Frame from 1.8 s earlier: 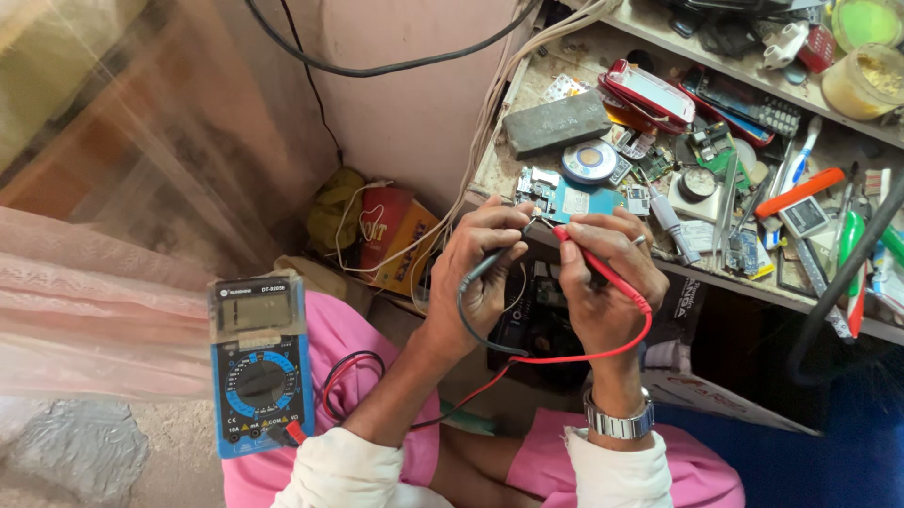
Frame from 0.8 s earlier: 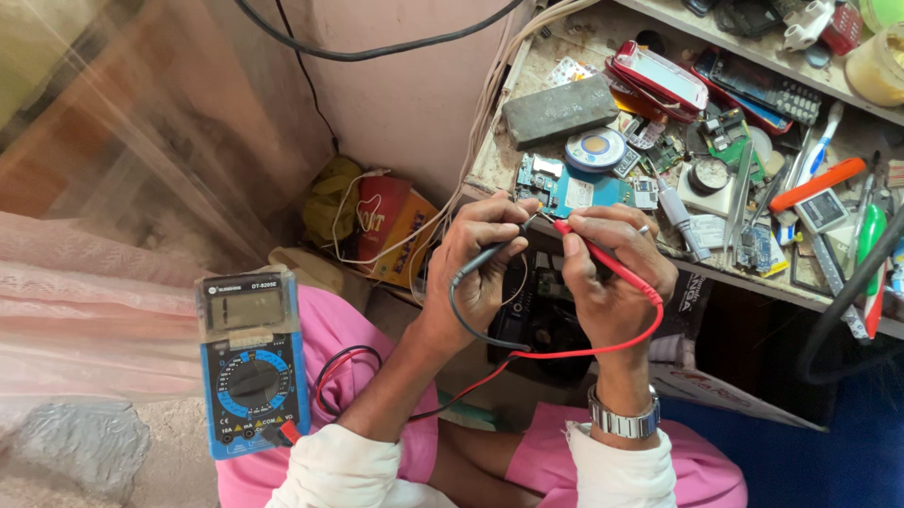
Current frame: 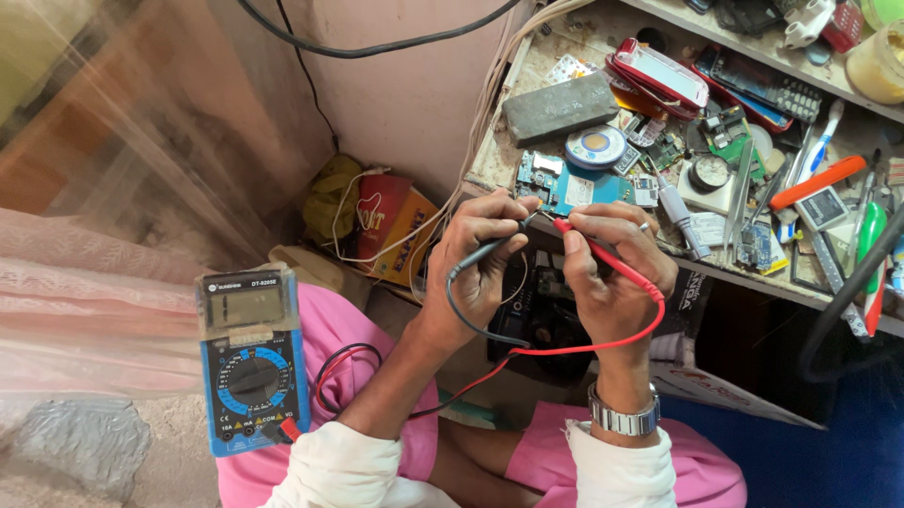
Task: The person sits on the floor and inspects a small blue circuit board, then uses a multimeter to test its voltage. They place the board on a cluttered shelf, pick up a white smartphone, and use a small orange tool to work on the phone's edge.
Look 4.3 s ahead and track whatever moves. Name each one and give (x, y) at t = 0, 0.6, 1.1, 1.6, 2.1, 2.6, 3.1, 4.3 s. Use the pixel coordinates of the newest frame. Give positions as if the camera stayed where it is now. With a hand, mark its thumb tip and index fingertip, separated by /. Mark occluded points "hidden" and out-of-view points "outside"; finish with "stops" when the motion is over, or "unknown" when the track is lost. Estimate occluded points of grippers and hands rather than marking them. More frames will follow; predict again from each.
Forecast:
red test probe: (607, 257) (609, 254) (609, 253) (622, 250) (613, 223) (606, 208) (605, 207) (613, 208)
right hand: (575, 229)/(578, 218) (575, 226)/(579, 216) (575, 225)/(577, 215) (589, 224)/(590, 213) (587, 200)/(590, 186) (579, 186)/(587, 173) (573, 185)/(581, 174) (582, 188)/(587, 182)

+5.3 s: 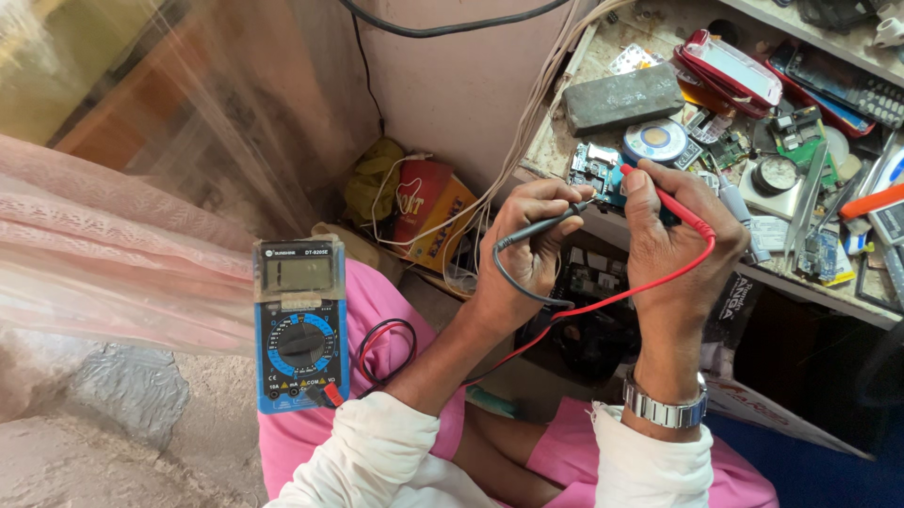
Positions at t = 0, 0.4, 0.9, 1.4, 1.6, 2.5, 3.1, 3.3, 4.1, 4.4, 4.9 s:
blue digital multimeter: (301, 325) (301, 325) (301, 325) (301, 325) (301, 325) (301, 325) (301, 325) (301, 325) (301, 325) (301, 325) (319, 324)
red test probe: (670, 202) (670, 202) (670, 202) (669, 202) (669, 203) (669, 203) (665, 202) (667, 204) (576, 406) (528, 387) (361, 405)
black test probe: (541, 226) (541, 226) (546, 226) (546, 227) (547, 227) (546, 227) (543, 230) (544, 232) (521, 391) (480, 404) (346, 382)
left hand: (576, 219)/(564, 207) (576, 218)/(563, 208) (580, 218)/(566, 206) (580, 219)/(565, 207) (582, 218)/(565, 207) (579, 221)/(564, 209) (579, 219)/(564, 210) (578, 220)/(563, 211) (512, 425)/(504, 401) (412, 426)/(404, 397) (298, 343)/(289, 325)
right hand: (635, 172)/(643, 166) (634, 172)/(642, 166) (634, 174)/(642, 168) (634, 176)/(640, 176) (633, 175)/(644, 169) (633, 176)/(642, 175) (634, 180)/(640, 174) (635, 182)/(641, 176) (555, 389)/(522, 364) (501, 377)/(483, 381) (349, 384)/(346, 357)

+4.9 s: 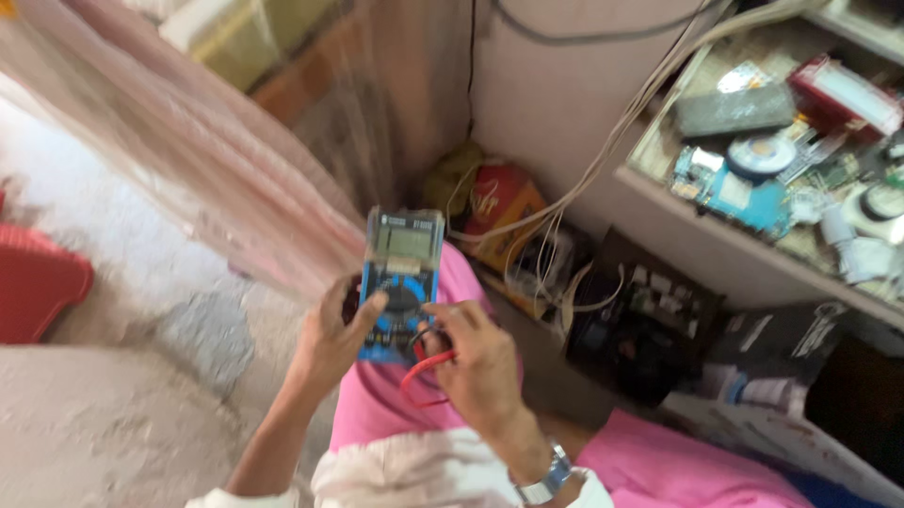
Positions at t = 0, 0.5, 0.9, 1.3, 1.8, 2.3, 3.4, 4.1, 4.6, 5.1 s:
blue digital multimeter: (398, 285) (423, 321) (461, 299) (464, 299) (447, 294) (462, 304) (624, 404) (685, 390) (580, 275) (580, 417)
red test probe: (438, 358) (441, 398) (464, 392) (468, 389) (508, 409) (646, 416) hidden hidden hidden hidden
black test probe: (427, 336) (441, 344) (455, 351) (469, 359) (501, 375) (635, 470) hidden hidden hidden hidden
left hand: (381, 298)/(369, 283) (404, 341)/(391, 314) (437, 327)/(422, 295) (443, 340)/(423, 303) (422, 329)/(403, 286) (405, 288)/(443, 286) (592, 374)/(608, 370) (642, 405)/(643, 349) (549, 294)/(550, 228) (516, 406)/(538, 334)
right hand: (428, 338)/(430, 313) (433, 367)/(431, 342) (466, 338)/(473, 331) (474, 339)/(483, 343) (490, 353)/(505, 350) (630, 428)/(639, 390) (607, 473)/(622, 404) (636, 479)/(635, 418) outside/(615, 470) (580, 455)/(577, 443)

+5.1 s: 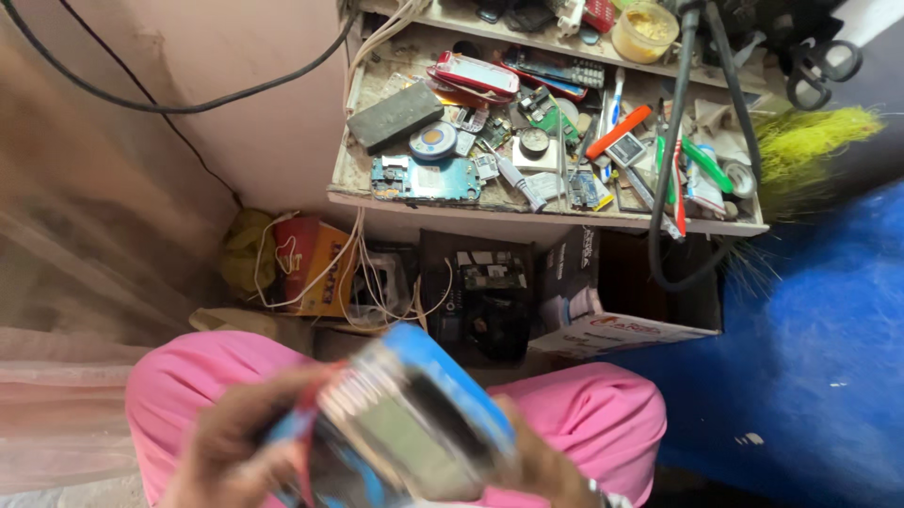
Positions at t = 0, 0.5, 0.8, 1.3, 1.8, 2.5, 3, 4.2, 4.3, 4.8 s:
blue digital multimeter: (388, 430) (409, 471) (380, 383) (448, 494) (555, 391) (618, 291) (618, 294) (625, 292) (625, 291) (597, 296)
red test probe: hidden hidden (465, 455) (499, 494) (559, 372) (574, 251) (578, 255) (568, 277) (569, 272) (563, 277)
left hand: (317, 459)/(331, 377) (341, 493)/(371, 425) (354, 398)/(333, 330) (445, 505)/(470, 468) (522, 388)/(522, 368) (481, 396)/(480, 373) (463, 386)/(463, 369) (465, 391)/(465, 373) (464, 390)/(464, 372) (452, 379)/(453, 359)
right hand: (437, 453)/(435, 443) (466, 429)/(456, 415) (447, 477)/(436, 447) (515, 492)/(508, 467) (560, 404)/(555, 380) (622, 284)/(601, 277) (633, 288)/(630, 285) (627, 279)/(628, 261) (629, 280)/(627, 264) (632, 294)/(653, 278)

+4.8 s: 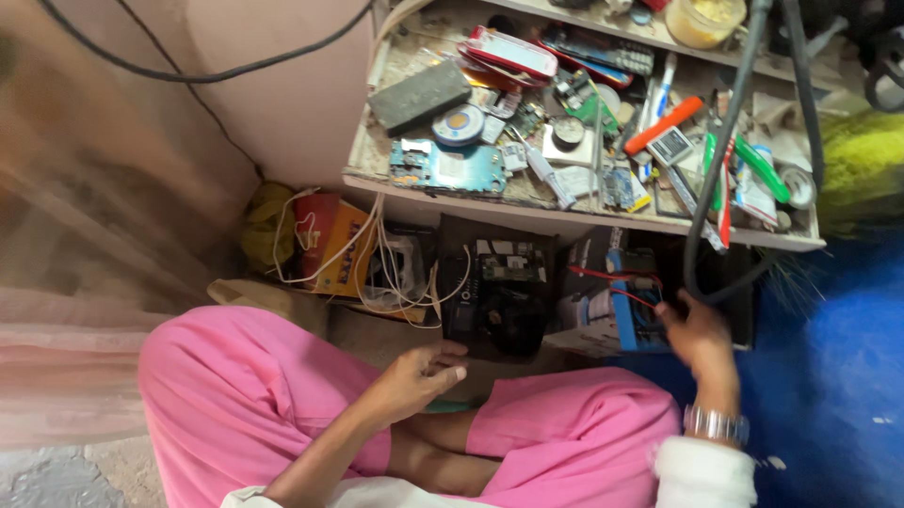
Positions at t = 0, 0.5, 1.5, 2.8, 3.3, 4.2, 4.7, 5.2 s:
opened smartphone with blue circuit board: (446, 167) (446, 167) (384, 301) (351, 288) (357, 290) (361, 287) stops
black phone battery: hidden hidden hidden (485, 127) (485, 127) (485, 127) (493, 130) (523, 112)
left hand: (461, 372)/(463, 351) (437, 346)/(440, 329) (412, 322)/(409, 277) (350, 293)/(394, 258) (359, 298)/(399, 260) (363, 300)/(403, 257) (362, 300)/(401, 257) (330, 273)/(401, 258)
right hand: (656, 300)/(680, 284) (472, 227)/(483, 164) (396, 344)/(407, 320) (594, 245)/(602, 230) (550, 211)/(557, 198) (485, 152)/(507, 96) (492, 157)/(513, 109) (535, 133)/(538, 113)

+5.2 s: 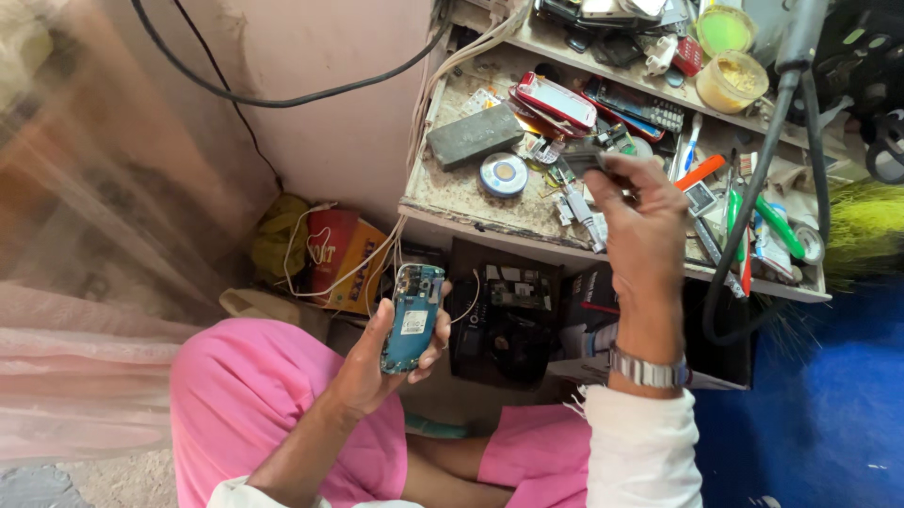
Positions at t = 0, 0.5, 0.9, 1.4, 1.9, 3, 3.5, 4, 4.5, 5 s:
opened smartphone with blue circuit board: (412, 317) (422, 328) (424, 332) (433, 337) (438, 346) (436, 362) (438, 366) (445, 368) (447, 374) (439, 353)
black phone battery: (585, 162) (539, 332) (528, 338) (442, 355) (436, 372) (435, 377) (440, 376) hidden hidden hidden
left hand: (381, 300)/(444, 286) (386, 323)/(445, 292) (390, 331)/(448, 295) (403, 347)/(455, 301) (409, 375)/(466, 314) (425, 415)/(469, 341) (452, 410)/(468, 358) (464, 395)/(468, 361) (468, 392)/(466, 355) (463, 377)/(454, 338)
right hand: (585, 178)/(590, 161) (542, 334)/(535, 318) (530, 345)/(526, 330) (455, 368)/(463, 354) (431, 399)/(452, 363) (429, 416)/(443, 380) (441, 404)/(449, 371) (444, 399)/(457, 351) (456, 398)/(465, 353) (634, 253)/(640, 251)

